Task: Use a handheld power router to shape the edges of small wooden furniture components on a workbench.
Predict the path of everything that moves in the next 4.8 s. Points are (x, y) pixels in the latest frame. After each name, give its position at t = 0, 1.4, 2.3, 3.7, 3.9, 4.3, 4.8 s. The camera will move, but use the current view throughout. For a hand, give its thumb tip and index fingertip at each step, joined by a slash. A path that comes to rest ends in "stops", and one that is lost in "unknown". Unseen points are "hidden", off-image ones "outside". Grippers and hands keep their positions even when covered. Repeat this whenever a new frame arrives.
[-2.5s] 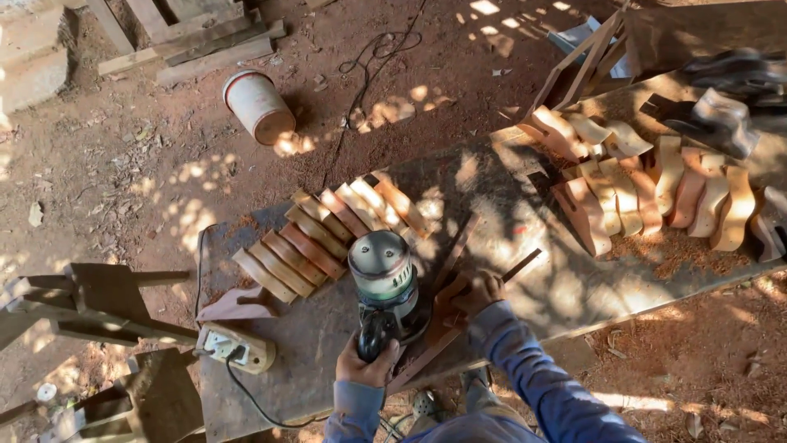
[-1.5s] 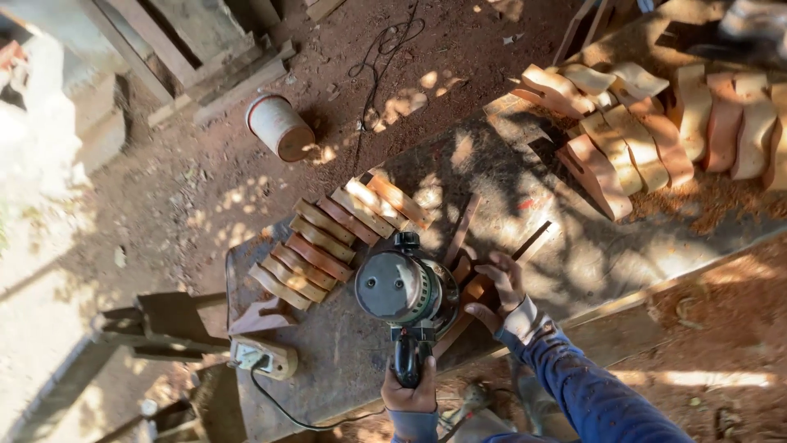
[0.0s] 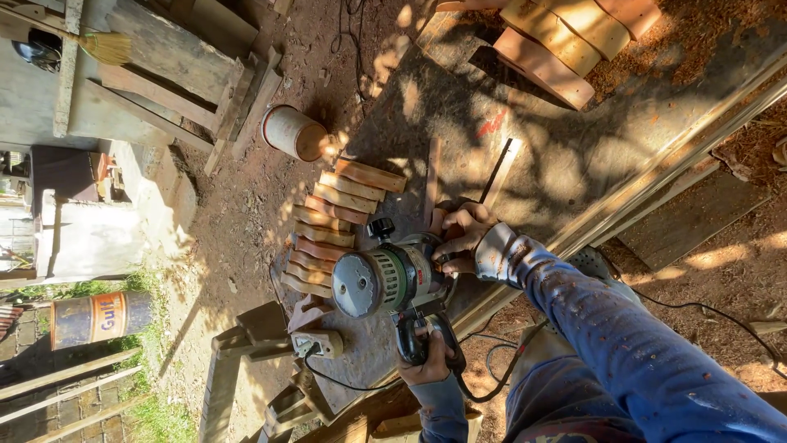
green and silver power router: (392, 282) (385, 305) (390, 310) (387, 281) (385, 271) (388, 250) (389, 249)
left hand: (437, 335)/(427, 329) (441, 359)/(427, 352) (445, 363)/(432, 356) (434, 334)/(422, 329) (429, 325)/(417, 321) (429, 308)/(419, 302) (428, 309)/(417, 301)
right hand: (446, 271)/(441, 257) (453, 282)/(442, 266) (458, 285)/(441, 266) (441, 265)/(443, 251) (438, 253)/(441, 237) (449, 242)/(452, 225) (455, 239)/(457, 221)

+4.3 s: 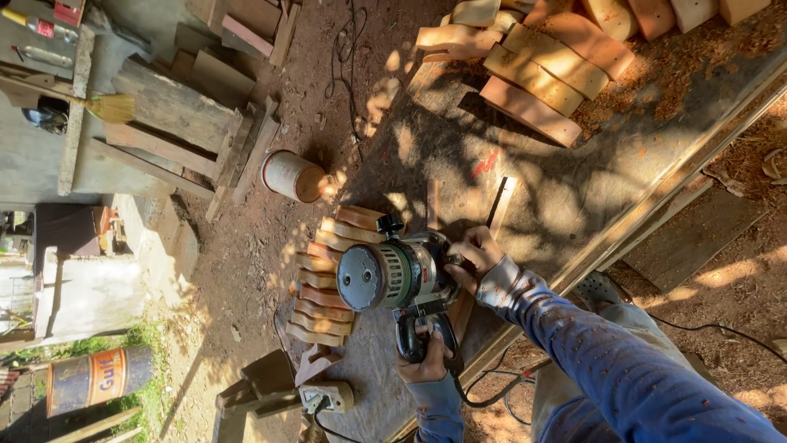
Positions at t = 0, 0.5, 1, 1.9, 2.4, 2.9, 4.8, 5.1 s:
green and silver power router: (392, 278) (393, 277) (393, 279) (394, 289) (391, 299) (392, 311) hidden (399, 358)
left hand: (436, 335)/(425, 330) (435, 336)/(424, 328) (436, 339)/(425, 330) (443, 349)/(430, 339) (446, 354)/(431, 347) (446, 365)/(435, 359) unknown
right hand: (452, 268)/(453, 251) (457, 265)/(457, 247) (461, 266)/(461, 251) (461, 278)/(458, 257) (459, 282)/(452, 258) (455, 285)/(449, 269) (486, 283)/(470, 244) (499, 271)/(477, 260)

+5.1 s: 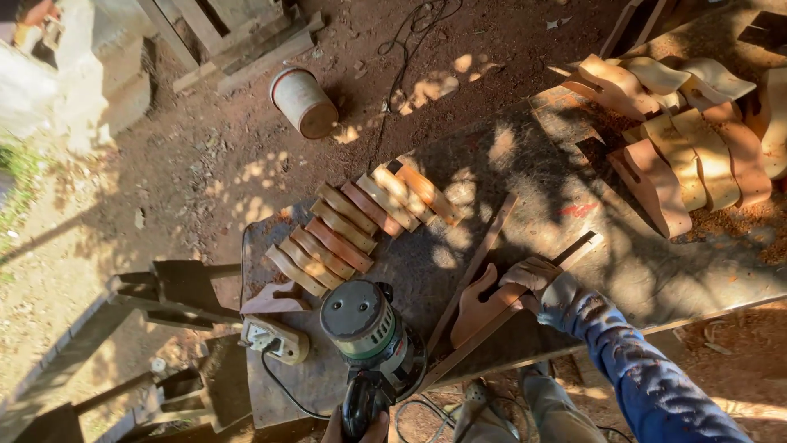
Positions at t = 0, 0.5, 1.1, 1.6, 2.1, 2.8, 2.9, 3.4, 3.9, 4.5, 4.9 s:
green and silver power router: (369, 338) (387, 336) (381, 333) (386, 332) (418, 275) (446, 252) (433, 258) (414, 261) (405, 269) stops
curved reddish wooden piece: (481, 308) (494, 313) (515, 263) (511, 285) (517, 284) (517, 257) (520, 257) (535, 257) (525, 262) (540, 259) (527, 256)
left hand: (381, 418)/(365, 396) (397, 419)/(383, 397) (395, 414)/(380, 390) (405, 409)/(385, 385) (428, 354)/(410, 325) (454, 326)/(439, 312) (438, 329)/(427, 315) (429, 338)/(422, 325) (419, 345)/(410, 332) (420, 346)/(411, 334) (427, 346)/(418, 334)
right hand: (516, 304)/(504, 284) (516, 278)/(515, 284) (487, 305)/(484, 267) (501, 301)/(524, 250) (527, 294)/(535, 243) (507, 276)/(516, 254) (509, 277)/(511, 261) (515, 281)/(519, 265) (513, 269)/(515, 255) (511, 298)/(523, 273) (509, 276)/(520, 277)

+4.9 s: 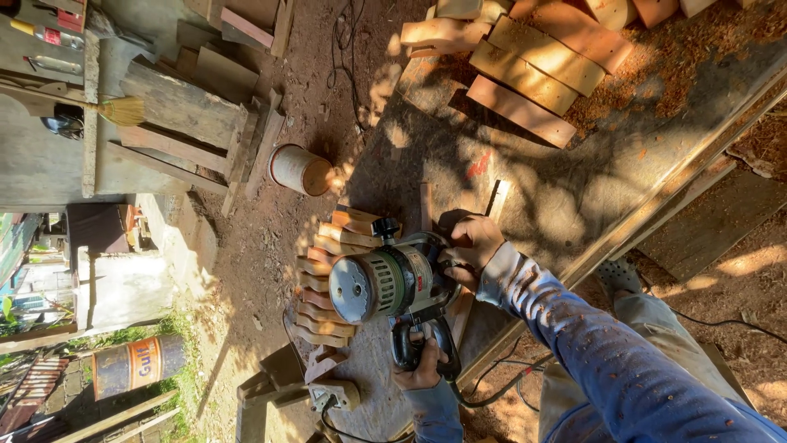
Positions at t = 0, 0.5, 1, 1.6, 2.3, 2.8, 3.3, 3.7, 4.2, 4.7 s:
green and silver power router: (386, 284) (397, 266) (412, 251) (420, 237) (423, 228) (425, 227) (423, 228) (424, 227) (413, 231) (408, 242)
left hand: (430, 344)/(418, 337) (431, 329)/(421, 321) (435, 317)/(425, 307) (440, 309)/(433, 301) (437, 301)/(431, 289) (439, 298)/(431, 288) (437, 301)/(430, 290) (437, 301)/(429, 290) (434, 304)/(423, 291) (429, 312)/(420, 301)
right hand: (447, 259)/(459, 254) (455, 266)/(455, 251) (468, 259)/(474, 251) (483, 250)/(478, 239) (488, 245)/(483, 235) (494, 244)/(491, 238) (493, 244)/(491, 238) (494, 246)/(492, 239) (480, 254)/(478, 257) (482, 260)/(474, 246)

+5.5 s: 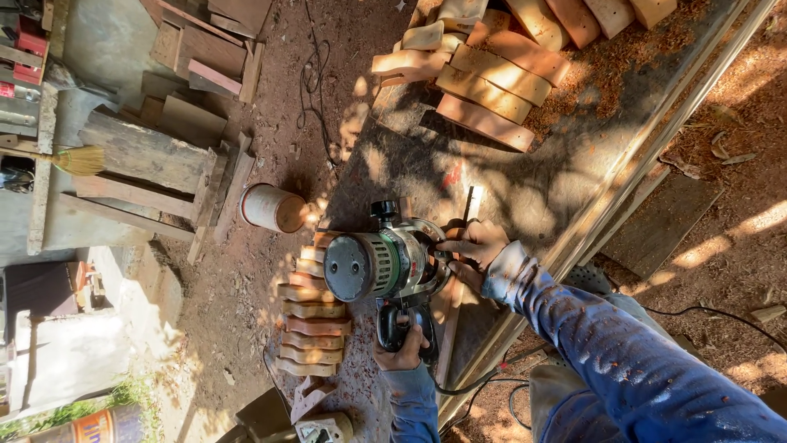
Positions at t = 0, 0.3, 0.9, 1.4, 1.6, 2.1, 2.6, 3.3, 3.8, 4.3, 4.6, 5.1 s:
green and silver power router: (380, 267) (377, 275) (371, 289) (369, 287) (372, 295) (368, 358) (361, 336) (365, 316) (353, 328) (351, 321) (373, 317) (383, 316)
curved reddish wooden piece: (457, 240) (452, 239) (443, 238) (442, 242) (442, 270) (430, 285) (458, 279) (398, 322) (397, 295) (371, 199) (351, 227) (351, 227)
curved reddish wooden piece: (408, 65) (408, 65) (408, 65) (408, 65) (408, 65) (408, 65) (408, 65) (408, 65) (408, 65) (408, 65) (408, 65) (416, 110)
left hand: (415, 329)/(403, 321) (414, 336)/(403, 328) (408, 348)/(397, 339) (405, 349)/(392, 336) (393, 359)/(385, 354) (382, 421)/(371, 409) (363, 384)/(357, 370) (364, 357)/(357, 350) (347, 376)/(340, 356) (348, 379)/(343, 356) (370, 378)/(364, 356) (380, 375)/(374, 361)
right hand: (454, 265)/(442, 246) (450, 267)/(434, 251) (448, 280)/(431, 259) (447, 267)/(435, 257) (450, 235)/(453, 236) (466, 296)/(441, 248) (434, 220)/(423, 190) (461, 293)/(440, 271) (460, 276)/(439, 250) (408, 209)/(411, 181) (396, 195)/(383, 165) (450, 96)/(439, 77)

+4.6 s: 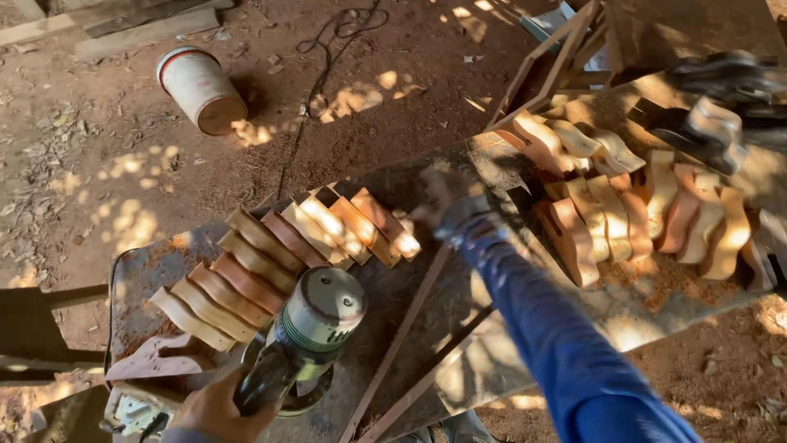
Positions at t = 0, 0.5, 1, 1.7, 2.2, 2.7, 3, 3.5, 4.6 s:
green and silver power router: (310, 332) (322, 337) (312, 352) (296, 356) (389, 291) (377, 307) (352, 312) (344, 320) (339, 328)
curved reddish wooden piece: (537, 141) (497, 165) (464, 311) (456, 352) (485, 349) (471, 330) (453, 340) (461, 327) (457, 315)
left hand: (270, 413)/(265, 374) (287, 414)/(277, 387) (288, 435)/(280, 397) (319, 422)/(301, 412) (394, 376)/(375, 348) (386, 390)/(375, 379) (358, 399)/(354, 390) (355, 408)/(349, 397) (350, 416)/(345, 406)
right hand: (419, 219)/(427, 182) (515, 175)/(517, 152) (459, 291)/(466, 271) (450, 341)/(470, 299) (485, 351)/(494, 291) (441, 352)/(451, 311) (425, 366)/(431, 319) (426, 369)/(428, 324) (417, 370)/(424, 323)

